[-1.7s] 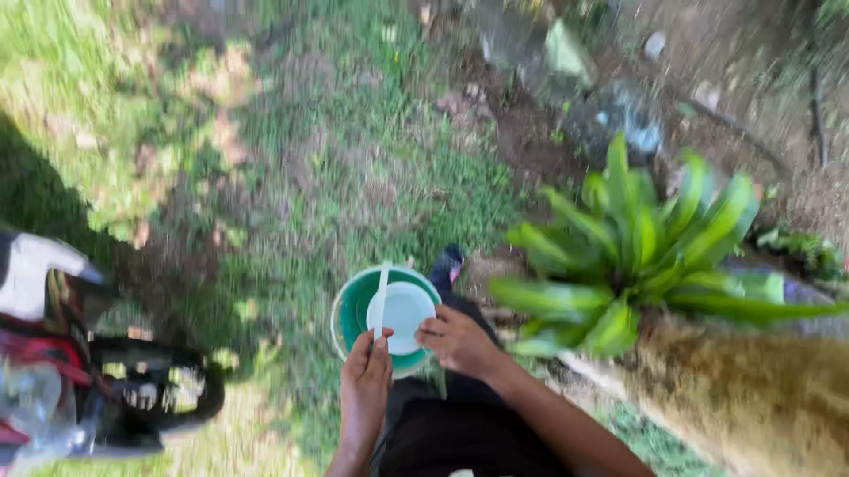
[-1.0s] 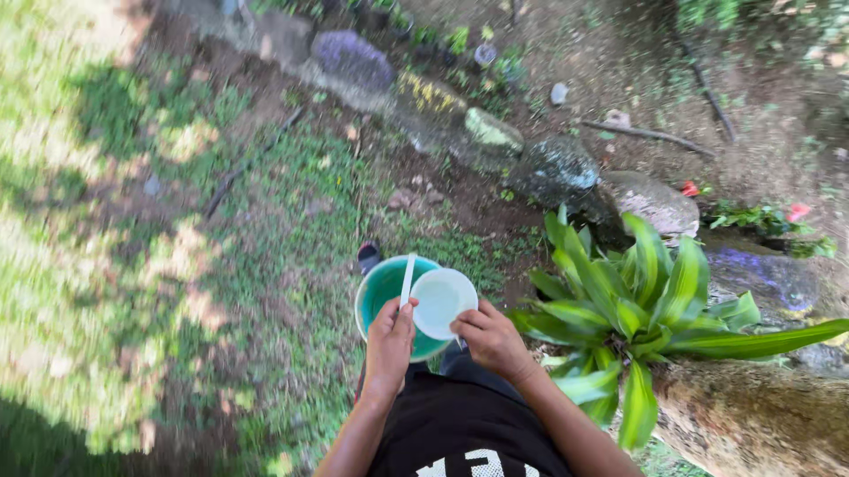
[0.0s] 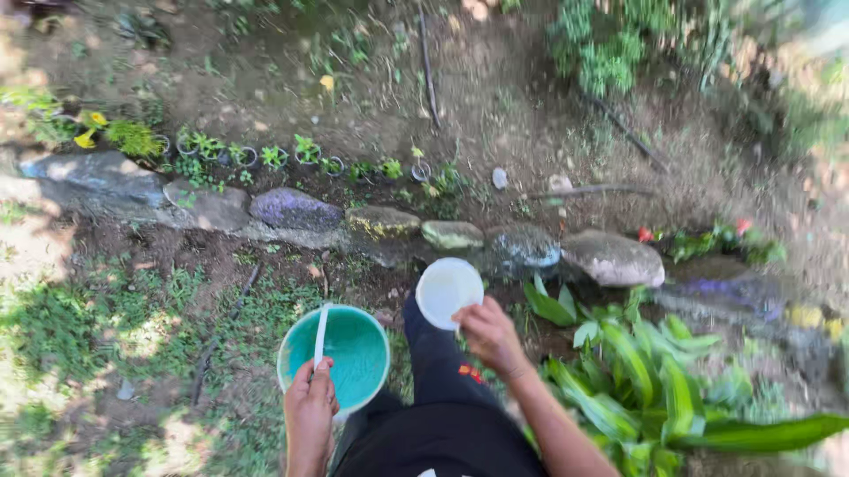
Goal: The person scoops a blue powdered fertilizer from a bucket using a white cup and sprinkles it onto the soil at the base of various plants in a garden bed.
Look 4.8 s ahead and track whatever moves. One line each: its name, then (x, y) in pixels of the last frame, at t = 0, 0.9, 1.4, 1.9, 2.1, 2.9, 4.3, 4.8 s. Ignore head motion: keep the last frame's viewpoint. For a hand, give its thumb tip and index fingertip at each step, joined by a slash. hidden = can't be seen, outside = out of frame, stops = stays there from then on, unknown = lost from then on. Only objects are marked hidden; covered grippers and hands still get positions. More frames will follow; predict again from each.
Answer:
green plastic bucket with white handle: (334, 359) (329, 240) (302, 238) (300, 226) (297, 221) (287, 219) hidden hidden
white plastic cup: (448, 293) (486, 183) (480, 176) (423, 166) (415, 168) (373, 144) outside outside
left hand: (322, 358)/(334, 358) (323, 254)/(334, 259) (297, 254)/(308, 259) (293, 243)/(304, 251) (293, 237)/(306, 245) (284, 232)/(293, 242) unknown
right hand: (466, 326)/(454, 320) (485, 203)/(487, 198) (479, 195)/(480, 190) (429, 185)/(426, 179) (419, 185)/(419, 180) (380, 170)/(374, 162) outside outside

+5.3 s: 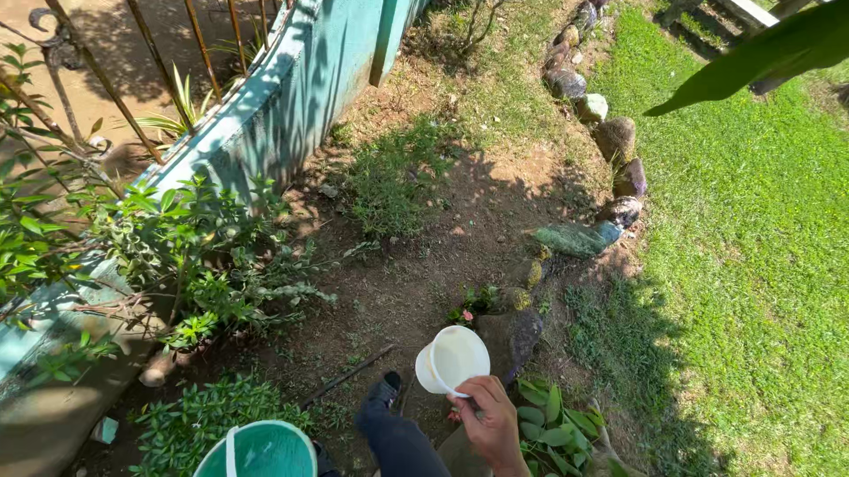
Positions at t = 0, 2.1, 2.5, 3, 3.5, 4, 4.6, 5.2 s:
green plastic bucket with white handle: (257, 453) (501, 103) (492, 91) (492, 56) (528, 37) (542, 39) (545, 28) (533, 64)
white plastic cup: (452, 360) (643, 111) (638, 99) (599, 53) (555, 7) (542, 16) (515, 90) (526, 64)
left hand: (256, 443)/(268, 441) (503, 90)/(505, 98) (482, 77)/(483, 84) (488, 55)/(489, 58) (527, 36)/(526, 39) (542, 40)/(541, 42) (551, 25)/(550, 29) (533, 61)/(533, 62)
right hand: (454, 397)/(459, 391) (634, 120)/(639, 118) (636, 107)/(639, 106) (600, 56)/(602, 56) (548, 1)/(549, 2) (555, 14)/(553, 15) (519, 89)/(513, 92) (541, 63)/(538, 63)

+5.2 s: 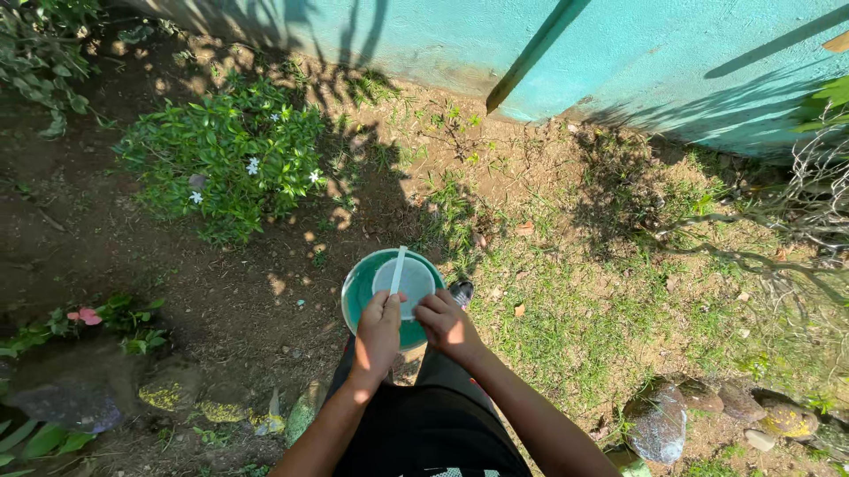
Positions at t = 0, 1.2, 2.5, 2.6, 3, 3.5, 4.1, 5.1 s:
green plastic bucket with white handle: (393, 299) (289, 307) (326, 299) (322, 302) (291, 303) (241, 308) (242, 309) (329, 279)
white plastic cup: (403, 286) (522, 173) (622, 198) (615, 211) (557, 267) (541, 263) (446, 266) (620, 233)
left hand: (395, 297)/(407, 300) (268, 316)/(284, 315) (297, 311)/(311, 310) (293, 313)/(307, 312) (263, 314)/(279, 313) (216, 314)/(234, 314) (219, 318)/(237, 318) (303, 290)/(317, 291)
right hand: (422, 321)/(417, 314) (523, 183)/(530, 176) (622, 210)/(628, 210) (615, 225)/(622, 225) (557, 268)/(563, 267) (534, 277)/(544, 278) (446, 273)/(450, 265) (625, 230)/(633, 229)

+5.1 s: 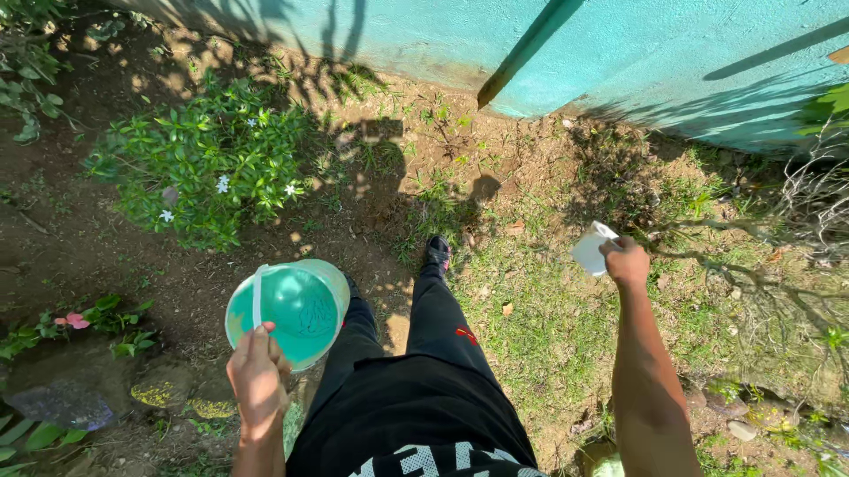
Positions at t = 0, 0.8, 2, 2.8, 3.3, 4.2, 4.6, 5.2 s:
green plastic bucket with white handle: (287, 314) (407, 270) (337, 345) (215, 424) (126, 463) outside outside outside
white plastic cup: (596, 249) (658, 241) (449, 263) (247, 357) (148, 396) (70, 214) (172, 170) (174, 166)
left hand: (259, 327)/(274, 327) (373, 285)/(383, 284) (318, 350)/(336, 340) (207, 409)/(227, 394) (94, 447)/(119, 424) outside outside outside
right hand: (600, 246)/(609, 245) (668, 239)/(673, 240) (470, 258)/(472, 250) (243, 370)/(243, 364) (194, 396)/(178, 395) (108, 234)/(94, 232) (186, 180)/(182, 176) (191, 179)/(187, 174)

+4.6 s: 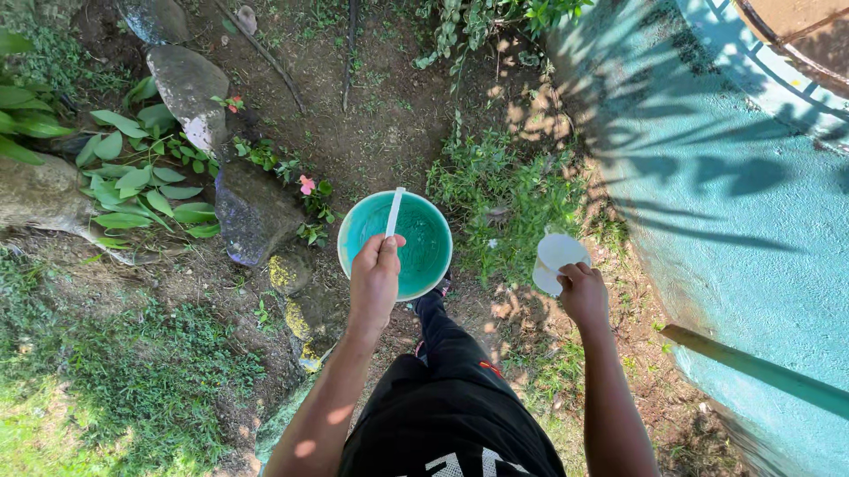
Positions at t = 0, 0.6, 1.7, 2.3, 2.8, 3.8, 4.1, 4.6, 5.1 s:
green plastic bucket with white handle: (394, 245) (393, 230) (369, 173) (351, 164) (328, 164) (342, 185) (344, 191) (308, 174) (261, 182)
white plastic cup: (560, 262) (559, 258) (530, 220) (489, 157) (382, 128) (352, 195) (350, 204) (331, 162) (313, 175)
left hand: (390, 239)/(404, 242) (388, 220)/(402, 223) (376, 155)/(390, 163) (367, 136)/(382, 148) (346, 127)/(363, 140) (370, 149)/(382, 160) (370, 155)/(376, 167) (333, 147)/(343, 157) (279, 159)/(294, 168)
right hand: (561, 277)/(561, 272) (560, 276)/(562, 272) (530, 217)/(530, 211) (490, 197)/(497, 190) (380, 174)/(379, 162) (352, 180)/(351, 166) (346, 181)/(343, 168) (332, 174)/(326, 162) (340, 204)/(337, 190)

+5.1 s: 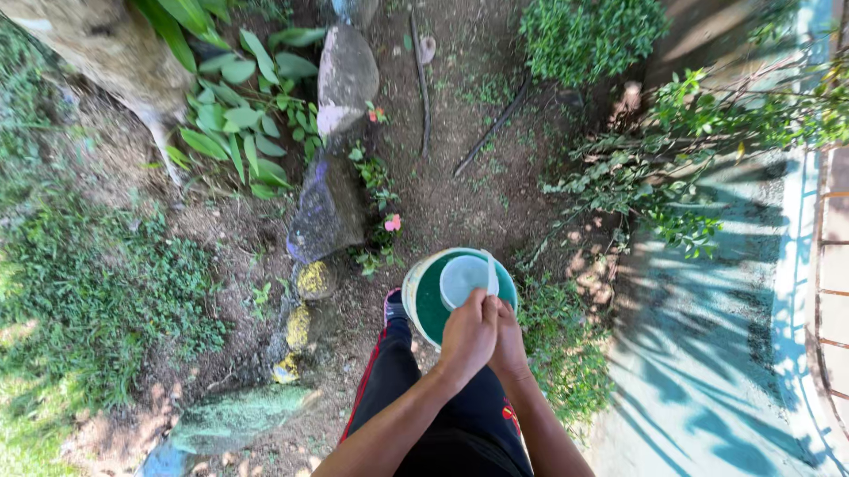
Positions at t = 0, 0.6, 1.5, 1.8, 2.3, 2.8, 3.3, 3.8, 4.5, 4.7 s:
green plastic bucket with white handle: (458, 298) (500, 176) (662, 47) (653, 47) (642, 22) outside outside outside outside outside
white plastic cup: (466, 282) (570, 210) (720, 167) (763, 162) (736, 154) (749, 33) (583, 10) outside outside outside
left hand: (493, 298)/(493, 305) (513, 181)/(514, 190) (669, 41)/(662, 61) (668, 38)/(659, 57) (662, 14)/(651, 34) outside outside outside outside outside
right hand: (476, 323)/(480, 310) (574, 239)/(582, 230) (720, 172)/(725, 176) (760, 169)/(762, 178) (748, 142)/(755, 147) (744, 62)/(753, 62) (587, 22)/(587, 23) outside outside outside

